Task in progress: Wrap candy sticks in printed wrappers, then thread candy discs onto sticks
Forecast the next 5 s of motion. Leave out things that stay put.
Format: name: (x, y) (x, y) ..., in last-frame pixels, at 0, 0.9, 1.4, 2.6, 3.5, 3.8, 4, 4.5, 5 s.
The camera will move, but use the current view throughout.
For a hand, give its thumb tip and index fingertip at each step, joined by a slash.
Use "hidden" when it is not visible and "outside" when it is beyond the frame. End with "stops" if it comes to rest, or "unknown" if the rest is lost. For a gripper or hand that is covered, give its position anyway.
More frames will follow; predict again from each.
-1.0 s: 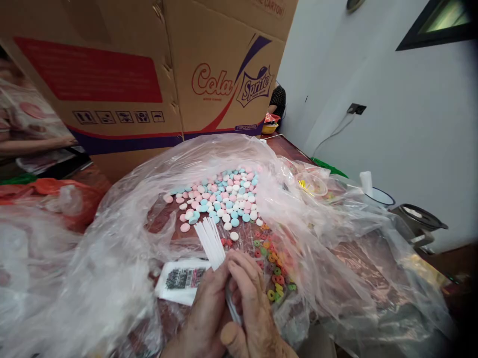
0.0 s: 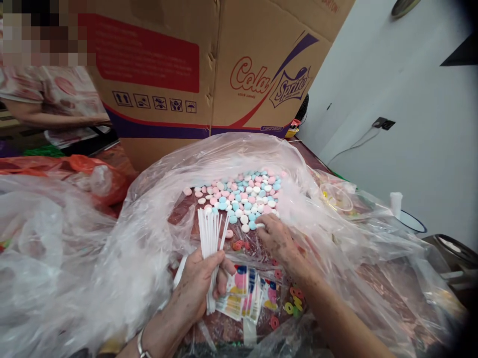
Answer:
bundle of white sticks: (211, 246) (203, 243) (210, 240) (223, 243) (221, 241) (222, 243) (224, 243) (231, 249) (233, 246)
pink candy disc: hidden hidden hidden (246, 227) (234, 249) (236, 250) (237, 252) (243, 258) (242, 258)
white candy disc: hidden hidden hidden hidden (237, 244) (239, 245) (240, 247) (246, 253) (246, 253)
left hand: (227, 249)/(224, 255) (218, 246)/(217, 261) (225, 251)/(223, 255) (227, 258)/(227, 268) (228, 257)/(226, 273) (229, 258)/(226, 274) (231, 258)/(228, 271) (235, 264)/(238, 270) (233, 264)/(238, 268)
right hand: (261, 229)/(253, 226) (228, 236)/(224, 239) (231, 228)/(230, 230) (251, 231)/(245, 221) (278, 239)/(275, 245) (277, 247)/(279, 256) unknown

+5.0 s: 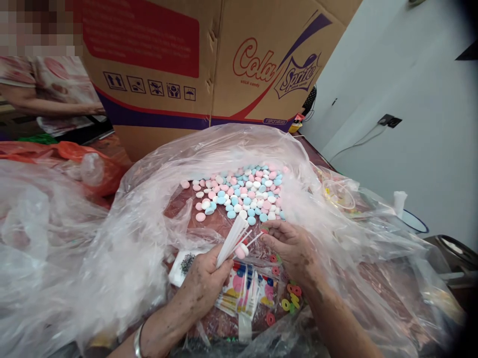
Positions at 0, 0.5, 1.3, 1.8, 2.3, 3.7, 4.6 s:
bundle of white sticks: (230, 242) (230, 242) (227, 245) (225, 243) (202, 234) (207, 233) (220, 235)
pink candy disc: (240, 254) (240, 253) (240, 253) (236, 251) (219, 238) (221, 239) (229, 246)
white candy disc: (243, 249) (243, 248) (243, 248) (240, 246) (222, 233) (224, 234) (232, 242)
green candy ring: hidden hidden (260, 237) (246, 243) (225, 226) (228, 226) (238, 235)
left hand: (230, 259)/(235, 263) (231, 258)/(237, 262) (231, 258)/(236, 262) (229, 257)/(229, 264) (218, 244)/(216, 262) (219, 244)/(217, 262) (225, 252)/(222, 265)
right hand: (261, 235)/(260, 231) (262, 237)/(258, 234) (266, 237)/(262, 232) (249, 246)/(244, 243) (253, 219)/(246, 218) (243, 220)/(240, 220) (255, 215)/(256, 211)

